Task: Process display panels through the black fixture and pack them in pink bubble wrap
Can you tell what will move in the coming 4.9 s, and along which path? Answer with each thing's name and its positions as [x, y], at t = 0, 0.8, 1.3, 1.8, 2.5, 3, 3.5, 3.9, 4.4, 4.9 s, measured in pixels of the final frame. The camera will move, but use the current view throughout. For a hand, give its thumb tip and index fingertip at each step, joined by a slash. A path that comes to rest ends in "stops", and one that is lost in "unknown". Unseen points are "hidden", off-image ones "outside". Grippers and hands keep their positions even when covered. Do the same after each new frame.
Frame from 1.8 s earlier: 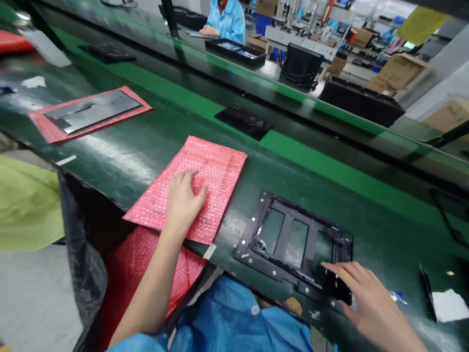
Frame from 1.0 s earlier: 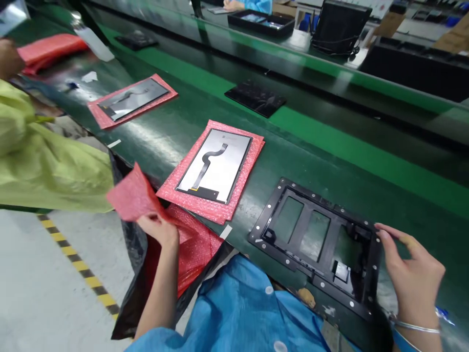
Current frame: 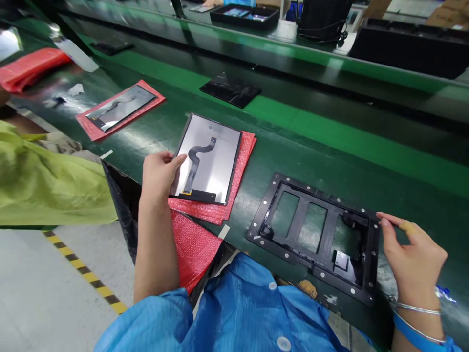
display panel with ribbon cable: [246, 175] [313, 188] [381, 194] [336, 233] [330, 233] [329, 231] [328, 230] [320, 226] [304, 218] [307, 220]
right hand: [386, 221]/[378, 216] [328, 238]/[313, 226] [431, 231]/[427, 225] [370, 234]/[374, 228] [361, 231]/[366, 227] [357, 231]/[367, 227] [359, 228]/[371, 237] [372, 216]/[390, 241] [357, 212]/[384, 227] [373, 204]/[380, 219]

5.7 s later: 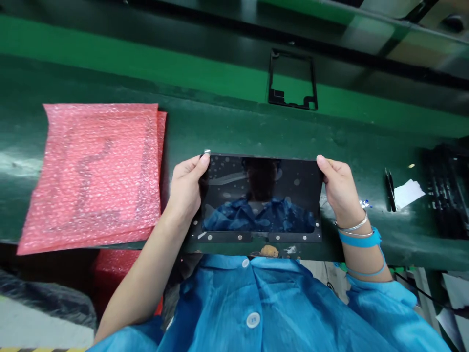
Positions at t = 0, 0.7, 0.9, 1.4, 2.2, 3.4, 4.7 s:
display panel with ribbon cable: [260, 195] [251, 157] [260, 140] outside outside stops
pink bubble wrap sleeve: [97, 174] [97, 174] [97, 174] [97, 174] [97, 174] [88, 183] [75, 294]
thin black plastic frame: [293, 79] [293, 79] [293, 79] [263, 76] [236, 73] [256, 203] [254, 208]
left hand: [210, 154]/[208, 169] [188, 138]/[198, 147] [225, 171]/[224, 162] [144, 139]/[171, 140] [146, 149]/[184, 160] [109, 177]/[100, 174] [10, 217]/outside
right hand: [316, 156]/[322, 177] [303, 170]/[304, 173] [307, 163]/[308, 168] [224, 54]/[242, 65] [206, 90]/[219, 76] [302, 230]/[283, 220] [326, 167]/[324, 162]

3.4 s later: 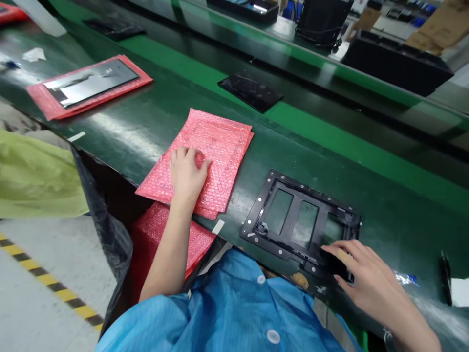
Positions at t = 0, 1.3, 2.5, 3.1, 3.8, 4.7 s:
display panel with ribbon cable: hidden [205, 162] [204, 139] [384, 234] [325, 233] [322, 231]
pink bubble wrap sleeve: [199, 161] [167, 235] stops
left hand: [209, 162]/[205, 158] [155, 166]/[151, 159] [195, 147]/[181, 141] [293, 194]/[291, 168] [272, 218]/[271, 181] [272, 220]/[274, 184]
right hand: [343, 269]/[325, 252] [381, 219]/[376, 214] [376, 215]/[370, 208] [367, 226]/[365, 219] [360, 235]/[362, 229] [353, 233]/[358, 228]

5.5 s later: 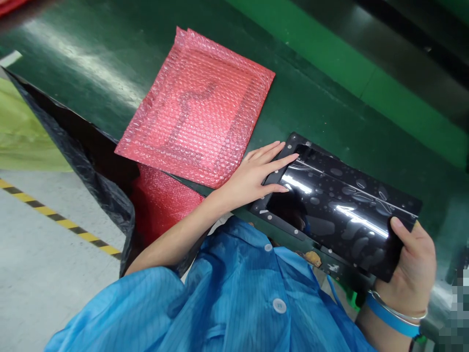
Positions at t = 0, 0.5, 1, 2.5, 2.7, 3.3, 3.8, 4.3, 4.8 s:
display panel with ribbon cable: [343, 211] [341, 208] [334, 205] [327, 194] [330, 194] [345, 197] [338, 151] [372, 156] [345, 107]
left hand: [290, 193]/[297, 157] [287, 194]/[298, 169] [286, 194]/[297, 169] [351, 187]/[353, 166] [358, 178]/[355, 159] [328, 130]/[304, 134] [298, 100]/[279, 115] [338, 144]/[314, 138] [294, 132]/[279, 129]

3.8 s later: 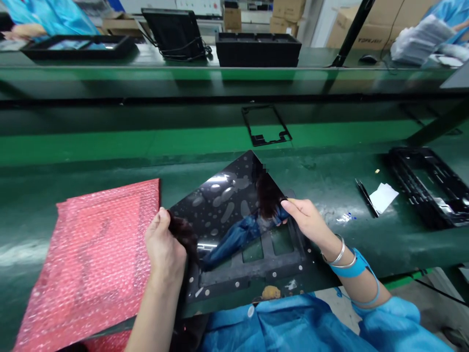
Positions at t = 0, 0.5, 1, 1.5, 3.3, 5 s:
display panel with ribbon cable: [226, 208] [232, 205] [167, 204] [109, 136] [63, 181] [63, 181]
display panel with ribbon cable: hidden hidden hidden hidden [116, 255] [166, 235]
thin black plastic frame: [266, 125] [266, 125] [266, 125] [266, 125] [251, 247] [241, 246]
left hand: [168, 206]/[168, 219] [199, 222]/[200, 216] [160, 241]/[165, 234] [128, 227]/[121, 218] outside [136, 262]/[131, 250]
right hand: [280, 202]/[286, 222] [284, 194]/[286, 205] [238, 197]/[245, 191] [172, 136]/[173, 143] [306, 260]/[279, 253] [240, 273]/[208, 279]

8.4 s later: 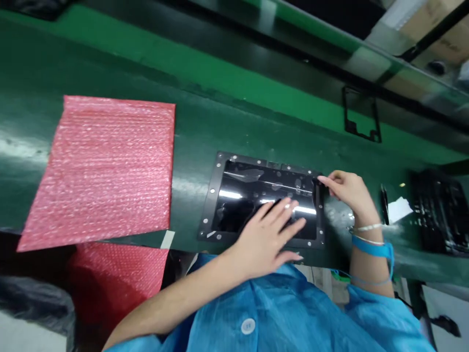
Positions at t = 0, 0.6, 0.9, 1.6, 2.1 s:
display panel with ribbon cable: [265, 200] [266, 201] [267, 199] [277, 198] [262, 157]
left hand: [297, 254]/[299, 218] [304, 227]/[305, 208] [283, 179]/[277, 165] [234, 151]/[222, 162] [201, 119]/[201, 130]
right hand: [314, 175]/[326, 188] [306, 173]/[322, 181] [317, 166]/[324, 175] [331, 164]/[325, 183] [311, 178]/[308, 183]

